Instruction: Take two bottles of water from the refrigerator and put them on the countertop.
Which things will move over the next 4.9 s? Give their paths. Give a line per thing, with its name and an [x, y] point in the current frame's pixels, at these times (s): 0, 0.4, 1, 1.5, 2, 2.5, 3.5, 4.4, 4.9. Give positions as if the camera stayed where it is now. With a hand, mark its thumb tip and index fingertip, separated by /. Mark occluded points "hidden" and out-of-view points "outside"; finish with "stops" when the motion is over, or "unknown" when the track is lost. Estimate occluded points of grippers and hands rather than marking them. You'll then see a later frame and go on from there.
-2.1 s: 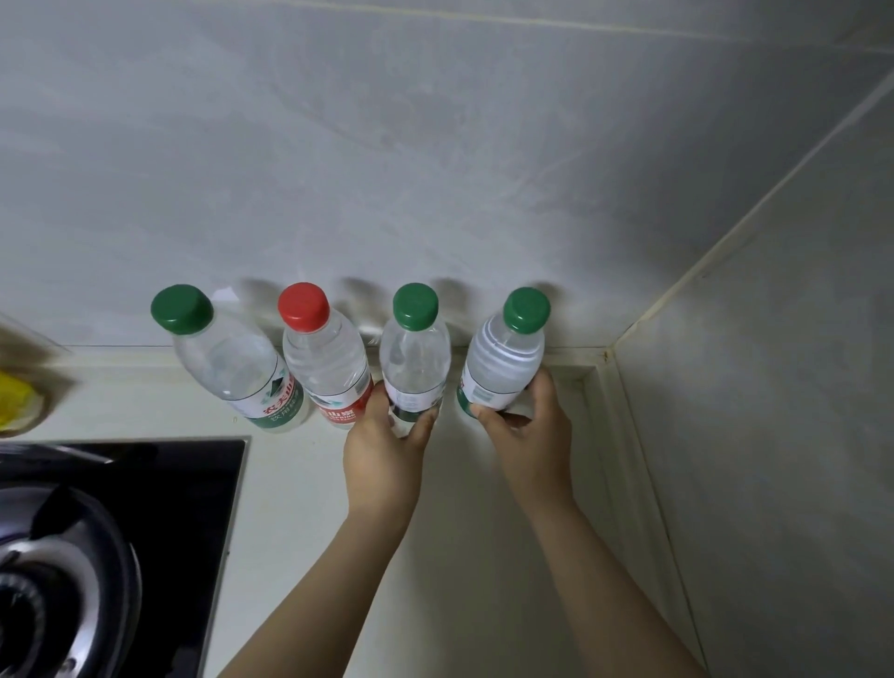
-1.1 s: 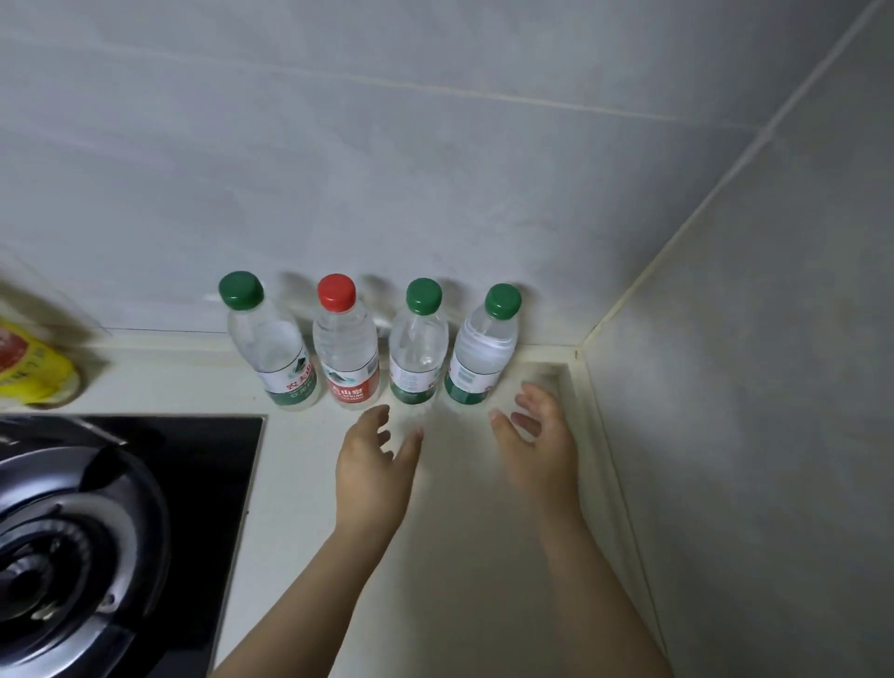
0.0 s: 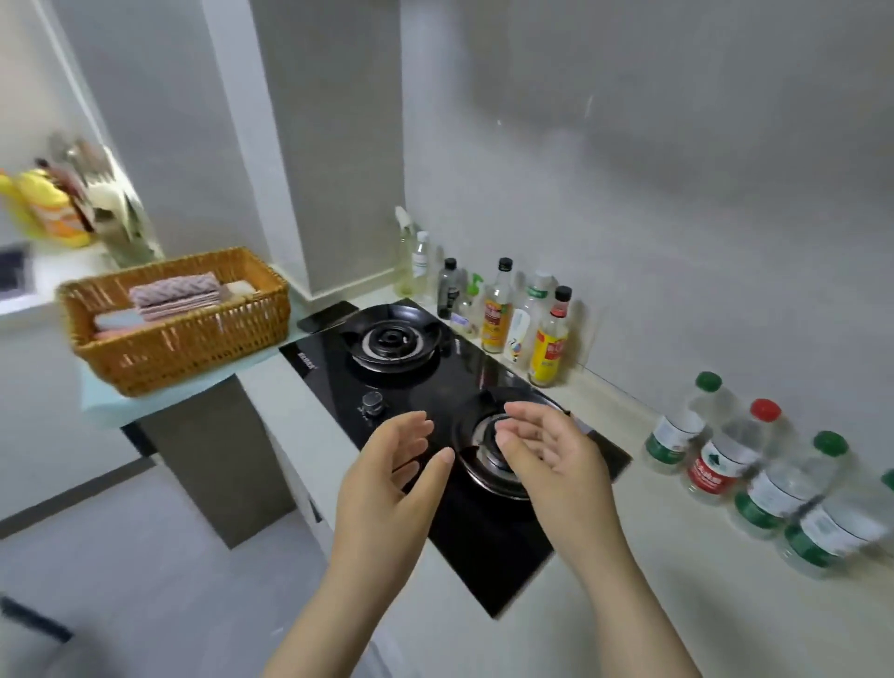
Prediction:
left hand: [444, 452]/[434, 417] outside unknown
right hand: [489, 434]/[490, 407] [36, 501]/[19, 466] unknown

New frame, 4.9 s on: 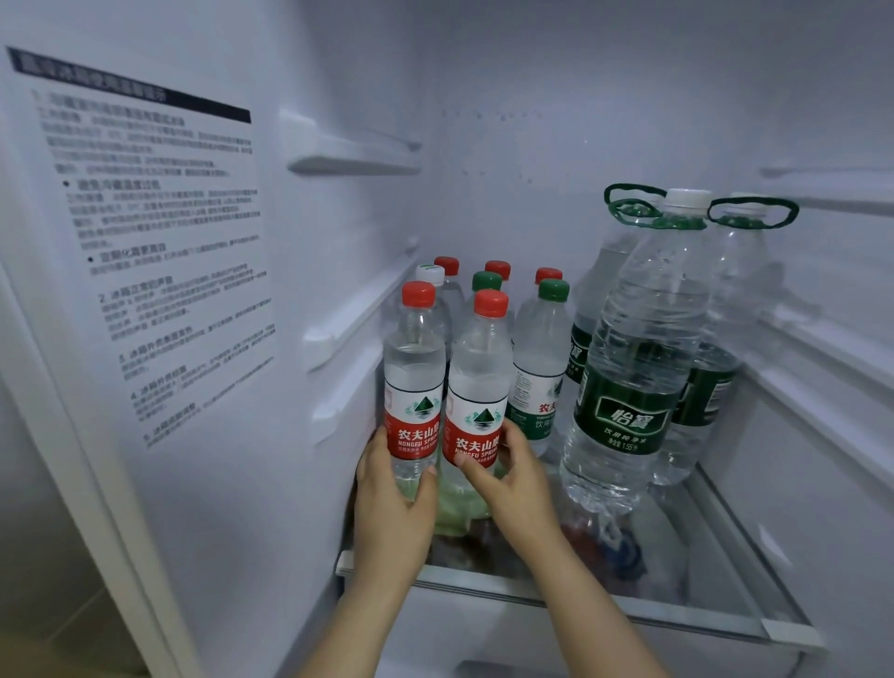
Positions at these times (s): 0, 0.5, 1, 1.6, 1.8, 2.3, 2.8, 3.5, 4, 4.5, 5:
red-capped water bottle: [415, 382] [434, 389] [435, 384] [434, 397] [433, 405] [430, 421] [431, 431] [418, 446] [506, 555] hidden hidden
red-capped water bottle: [479, 390] [495, 404] [509, 408] [510, 410] [510, 409] [514, 423] [525, 432] [609, 460] outside hidden hidden
left hand: [430, 465]/[393, 414] [441, 470]/[397, 418] [459, 445]/[417, 398] [450, 459]/[423, 418] [448, 469]/[420, 426] [460, 485]/[421, 440] [464, 505]/[430, 454] [456, 565]/[428, 473] outside/[510, 603] unknown
right hand: [454, 457]/[481, 411] [468, 473]/[497, 425] [477, 481]/[516, 429] [472, 478]/[530, 414] [473, 477]/[515, 418] [469, 483]/[505, 438] [475, 503]/[509, 462] [524, 562]/[571, 499] outside unknown

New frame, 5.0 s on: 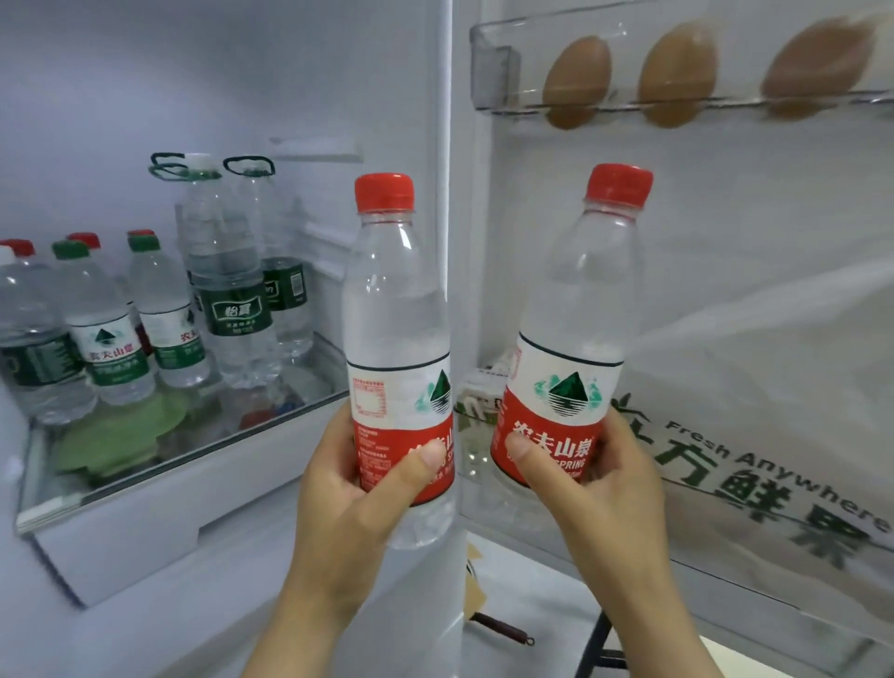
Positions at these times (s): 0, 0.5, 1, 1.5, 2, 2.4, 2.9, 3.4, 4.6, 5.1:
red-capped water bottle: [398, 361] [577, 348] outside hidden hidden hidden hidden hidden hidden hidden
red-capped water bottle: [573, 347] [831, 392] hidden hidden hidden hidden hidden hidden hidden hidden
left hand: [445, 456]/[422, 382] [593, 483]/[599, 392] outside unknown
right hand: [499, 451]/[537, 397] [671, 499]/[745, 441] unknown

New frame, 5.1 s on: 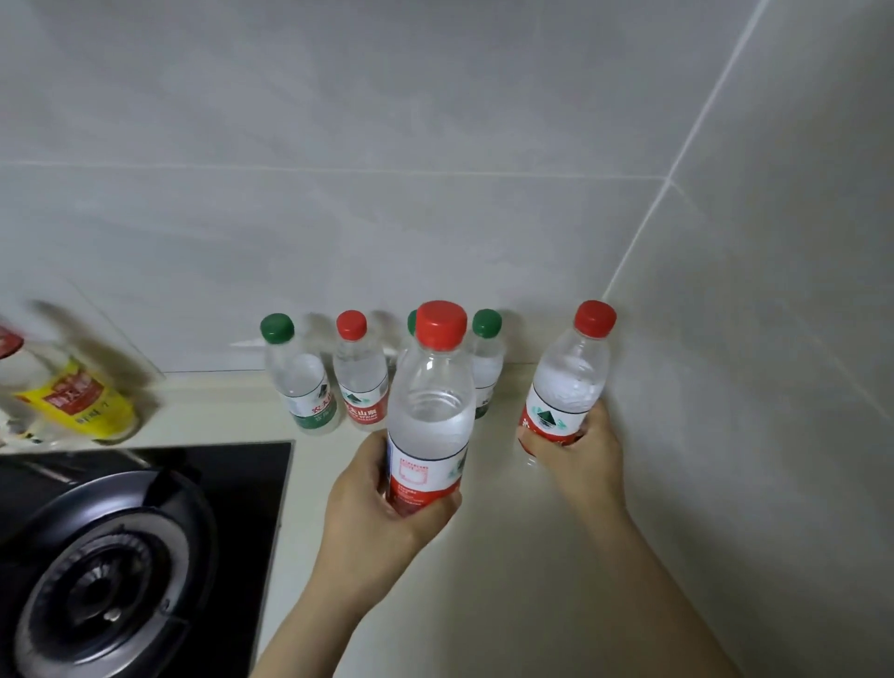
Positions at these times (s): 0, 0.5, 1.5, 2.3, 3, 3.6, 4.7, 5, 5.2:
red-capped water bottle: [430, 417] [422, 403] [364, 433] [256, 453] [305, 430] [310, 429] [321, 430] [321, 430] hidden
red-capped water bottle: [564, 384] [540, 363] [537, 374] [537, 374] [537, 374] [537, 374] [537, 374] hidden hidden
left hand: [458, 504]/[434, 451] [455, 465]/[430, 424] [409, 477]/[378, 444] [297, 476]/[268, 457] [325, 459]/[298, 440] [335, 473]/[296, 444] unknown
right hand: [518, 434]/[554, 401] [506, 401]/[534, 372] [475, 455]/[495, 430] [382, 473]/[377, 459] [402, 475]/[396, 460] [401, 475]/[394, 459] outside unknown

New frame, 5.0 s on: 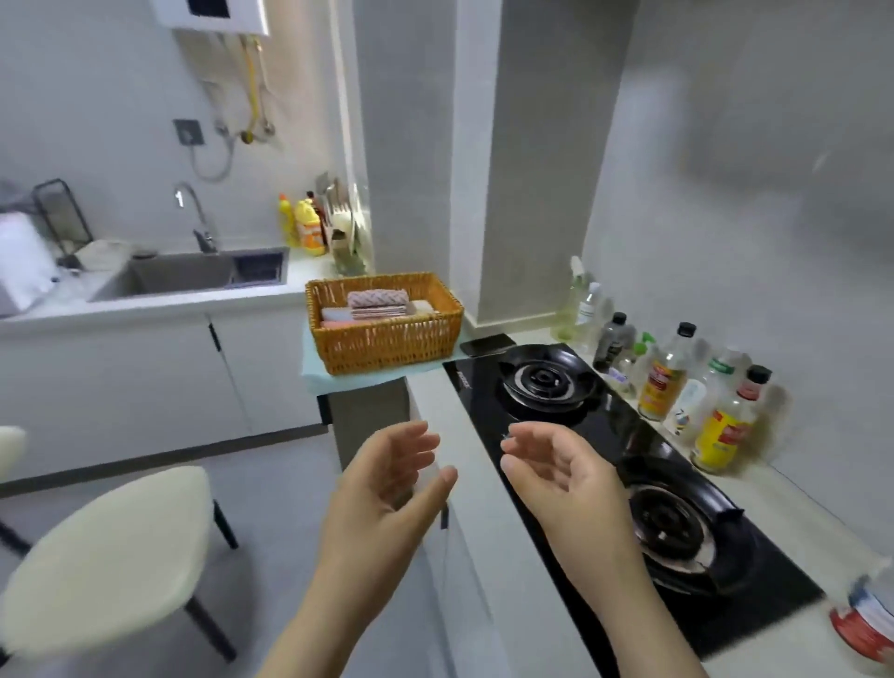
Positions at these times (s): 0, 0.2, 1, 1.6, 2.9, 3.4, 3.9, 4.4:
left hand: [447, 476]/[430, 431] [191, 491]/[178, 443] unknown
right hand: [492, 462]/[492, 433] [257, 458]/[251, 428] unknown

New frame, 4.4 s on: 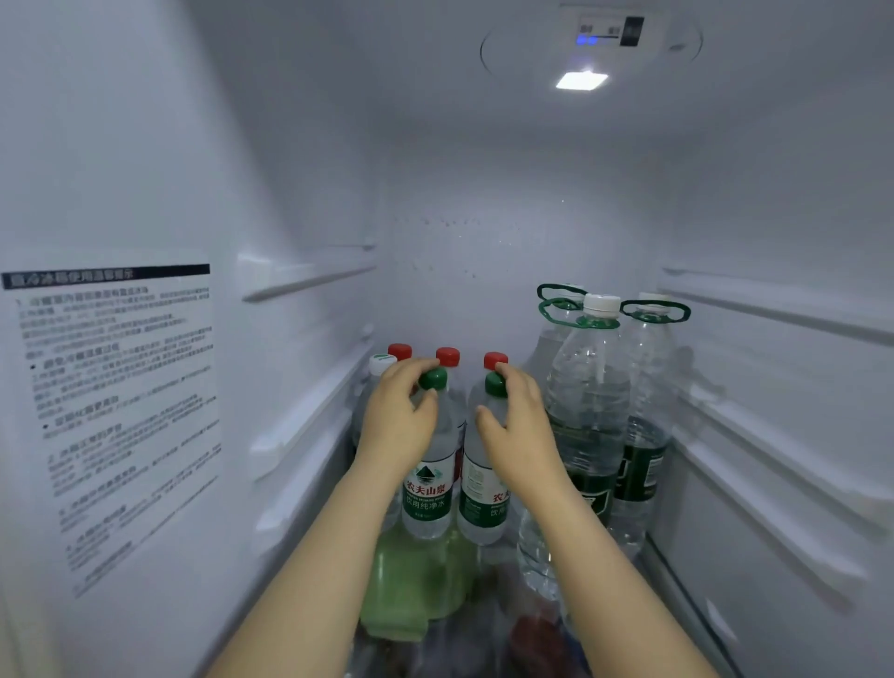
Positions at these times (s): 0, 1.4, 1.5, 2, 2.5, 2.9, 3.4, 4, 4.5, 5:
green-capped water bottle: [432, 454] [414, 471] [421, 486] [435, 529] [441, 524] [445, 556] outside hidden hidden hidden
green-capped water bottle: [485, 461] [487, 475] [492, 484] [512, 538] [516, 536] [536, 573] outside hidden hidden hidden
left hand: [429, 388]/[440, 357] [435, 464]/[403, 422] [446, 472]/[416, 423] [466, 510]/[434, 446] [455, 565]/[432, 514] [463, 603]/[435, 552] outside unknown
right hand: [483, 404]/[497, 356] [460, 481]/[495, 429] [464, 487]/[500, 434] [476, 522]/[516, 464] [474, 564]/[502, 514] [486, 607]/[524, 554] outside unknown

